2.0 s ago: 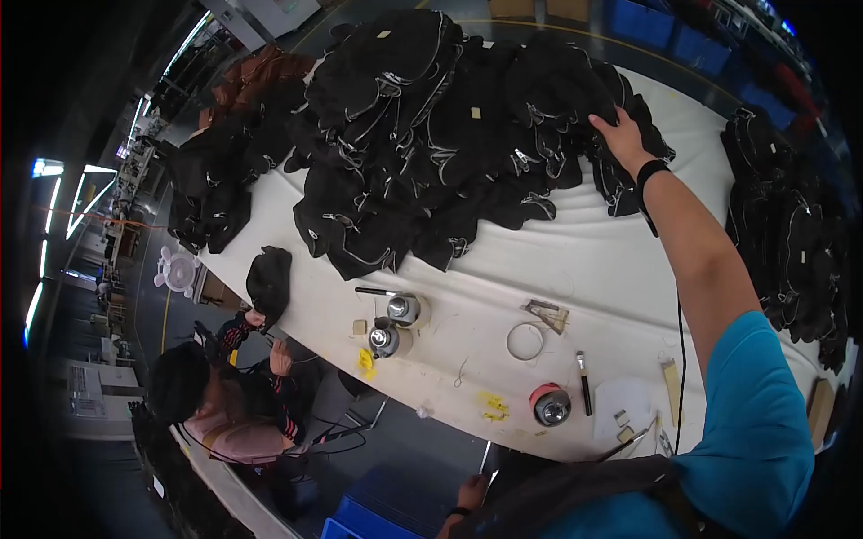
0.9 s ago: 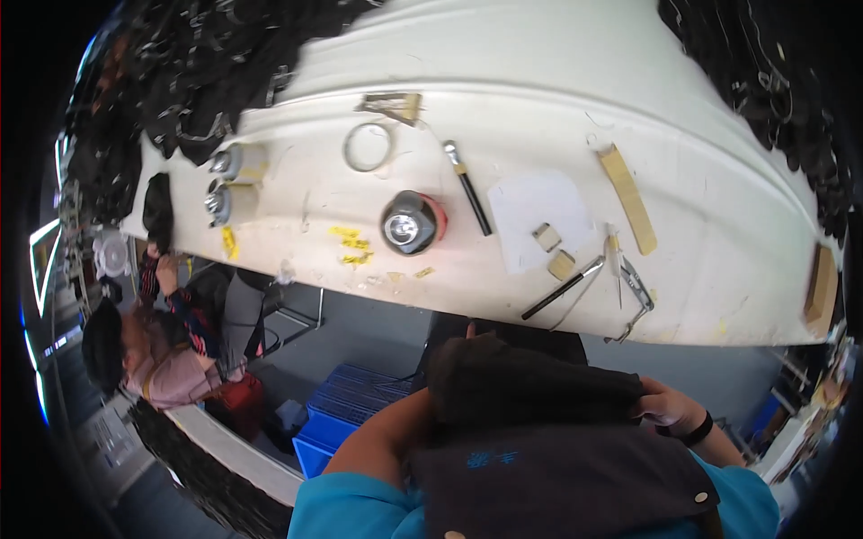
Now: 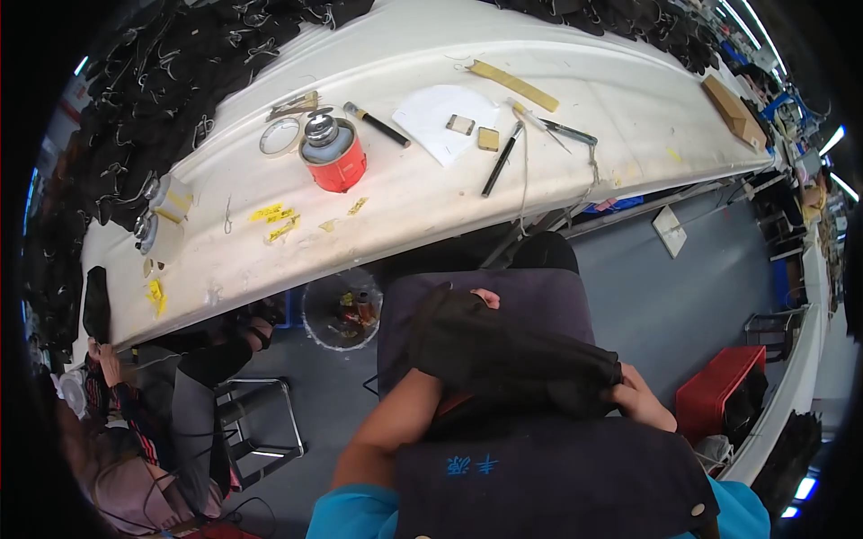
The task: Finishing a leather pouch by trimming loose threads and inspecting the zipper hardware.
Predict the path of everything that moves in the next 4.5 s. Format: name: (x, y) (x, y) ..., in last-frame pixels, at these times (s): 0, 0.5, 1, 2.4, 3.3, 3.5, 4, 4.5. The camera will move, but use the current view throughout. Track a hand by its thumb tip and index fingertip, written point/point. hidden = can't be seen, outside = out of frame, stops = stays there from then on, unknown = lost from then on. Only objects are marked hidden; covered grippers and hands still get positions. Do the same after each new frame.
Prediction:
dark brown zippered pouch: (512, 357) (482, 361) (415, 352) (440, 361) (421, 349) (409, 323) (376, 322) (376, 320)
left hand: (497, 305)/(496, 300) (489, 309)/(490, 302) (413, 298)/(429, 292) (485, 396)/(488, 379) (392, 378)/(359, 382) (475, 383)/(428, 354) (338, 350)/(330, 346) (364, 383)/(346, 384)
right hand: (603, 395)/(582, 368) (582, 391)/(559, 363) (510, 345)/(483, 320) (554, 326)/(539, 313) (506, 352)/(518, 358) (476, 336)/(490, 344) (434, 382)/(417, 295) (439, 332)/(415, 307)

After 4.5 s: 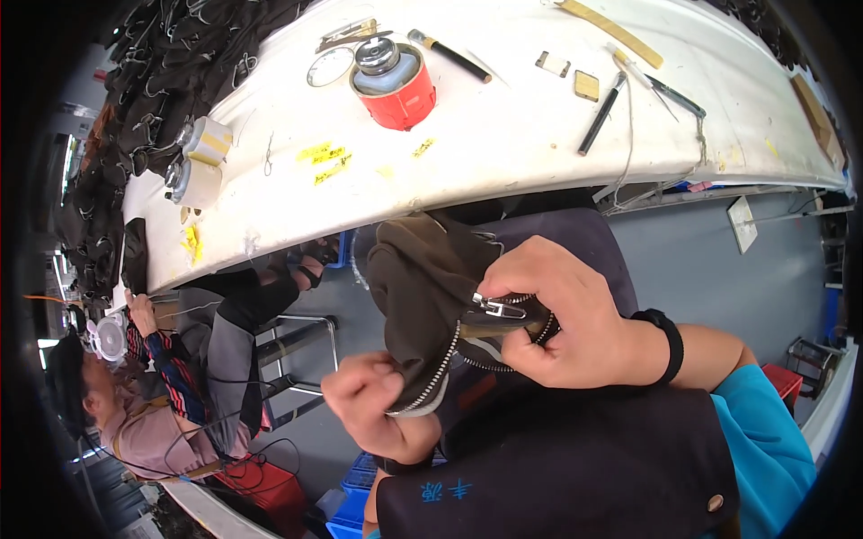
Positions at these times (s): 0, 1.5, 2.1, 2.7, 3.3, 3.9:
dark brown zippered pouch: (438, 299) (476, 332) (475, 322) (477, 283) (519, 311) (513, 336)
left hand: (414, 370)/(391, 375) (435, 337)/(438, 335) (448, 347)/(432, 338) (512, 357)/(513, 346) (450, 341)/(446, 345) (482, 401)/(477, 406)
right hand: (515, 322)/(491, 293) (536, 375)/(507, 355) (534, 367)/(508, 333) (510, 333)/(500, 318) (554, 338)/(588, 331) (557, 385)/(558, 402)

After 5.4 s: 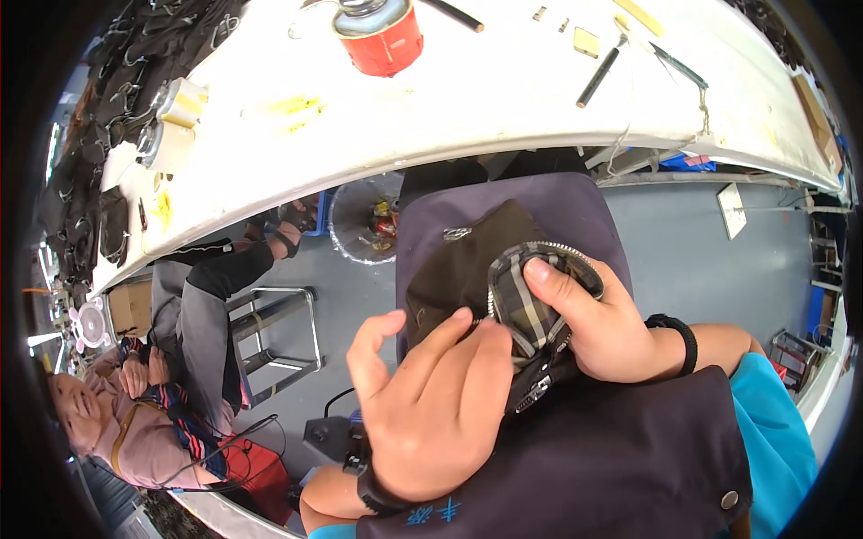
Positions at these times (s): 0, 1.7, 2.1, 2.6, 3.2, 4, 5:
left hand: (491, 343)/(496, 333) (469, 334)/(446, 323) (480, 340)/(462, 332) (458, 338)/(459, 338) (471, 342)/(449, 340) (463, 339)/(449, 333) (463, 337)/(455, 341)
right hand: (532, 262)/(506, 281) (531, 271)/(502, 279) (540, 272)/(502, 279) (539, 289)/(500, 291) (538, 296)/(502, 298) (540, 290)/(504, 289) (535, 290)/(498, 288)

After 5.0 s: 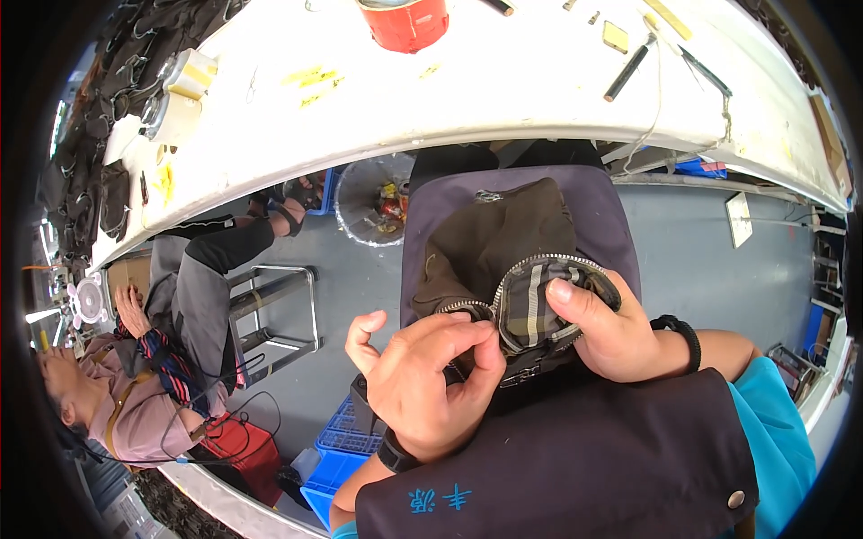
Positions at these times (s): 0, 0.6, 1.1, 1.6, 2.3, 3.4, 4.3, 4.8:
dark brown zippered pouch: (510, 276) (512, 275) (496, 266) (491, 259) (515, 256) (522, 286) (509, 279) (510, 272)
left hand: (474, 329)/(468, 334) (477, 329)/(431, 303) (347, 269)/(309, 257) (216, 192)/(205, 179) (505, 339)/(487, 268) (513, 322)/(500, 311) (485, 319)/(459, 349) (488, 328)/(468, 362)
right hand: (553, 284)/(514, 280) (552, 279)/(514, 279) (551, 263)/(519, 264) (541, 248)/(513, 257) (556, 250)/(518, 251) (533, 392)/(536, 399) (540, 389)/(530, 392) (554, 348)/(535, 341)

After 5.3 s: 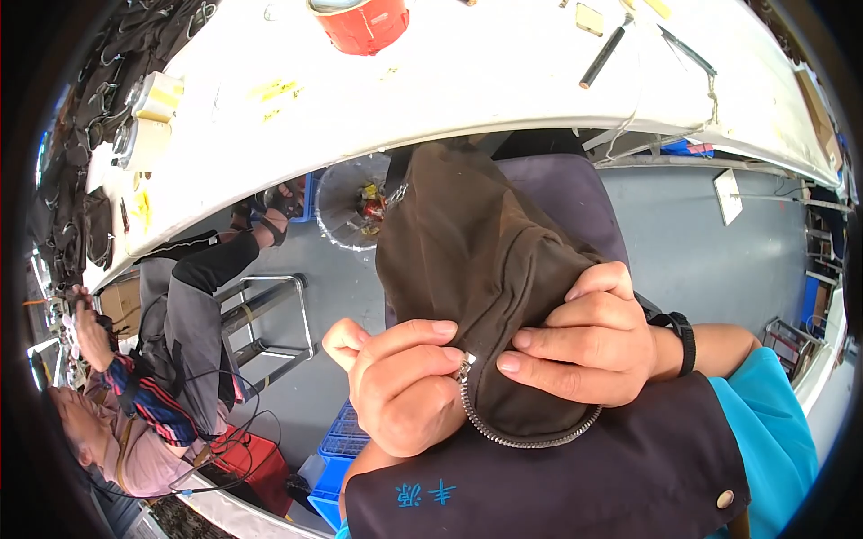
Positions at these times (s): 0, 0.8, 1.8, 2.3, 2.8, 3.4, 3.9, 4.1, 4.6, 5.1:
dark brown zippered pouch: (488, 280) (496, 281) (471, 243) (519, 263) (489, 335) (478, 338) (480, 325) (472, 328) (466, 319) (482, 325)
left hand: (469, 351)/(453, 385) (451, 333)/(413, 273) (505, 350)/(506, 321) (520, 315)/(507, 271) (532, 332)/(522, 289) (531, 335)/(520, 286) (554, 323)/(548, 293) (534, 342)/(528, 313) (489, 346)/(483, 322) (479, 438)/(487, 406)
right hand: (537, 364)/(517, 355) (569, 208)/(503, 239) (512, 378)/(489, 312) (445, 413)/(420, 387) (481, 303)/(458, 300) (511, 295)/(511, 317) (444, 232)/(473, 267) (439, 232)/(472, 269) (440, 227)/(469, 264) (530, 274)/(520, 284)

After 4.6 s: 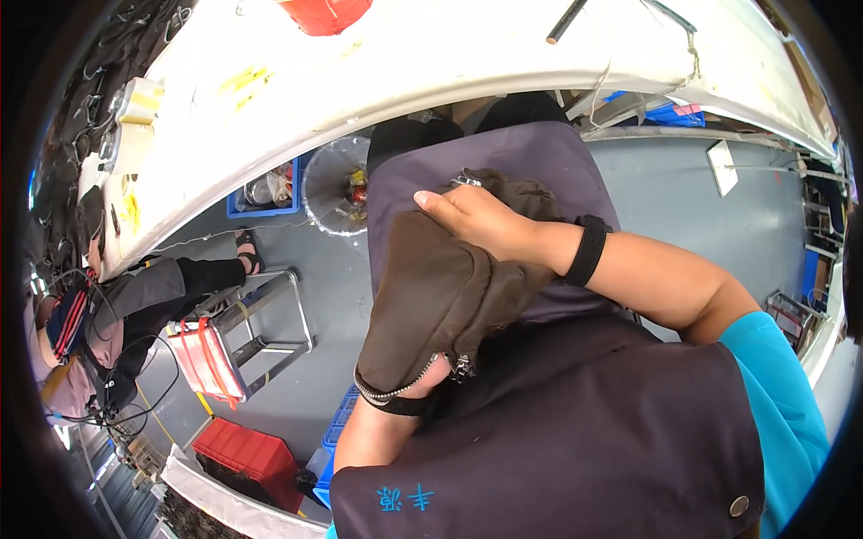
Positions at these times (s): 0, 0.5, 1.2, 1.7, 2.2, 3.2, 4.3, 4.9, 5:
dark brown zippered pouch: (448, 290) (460, 291) (458, 270) (512, 274) (468, 168) (498, 306) (481, 273) (472, 276) (474, 276)
left hand: (471, 316)/(463, 290) (465, 415)/(473, 380) (535, 357)/(564, 313) (451, 270)/(446, 228) (420, 237)/(358, 202) (429, 315)/(466, 320) (448, 324)/(436, 315) (423, 326)/(422, 309) (422, 325)/(434, 310)
right hand: (417, 198)/(451, 235) (503, 229)/(499, 247) (510, 381)/(488, 307) (608, 318)/(631, 270) (528, 360)/(536, 251) (515, 285)/(511, 321) (479, 301)/(488, 316) (471, 308)/(480, 318) (469, 307)/(481, 318)

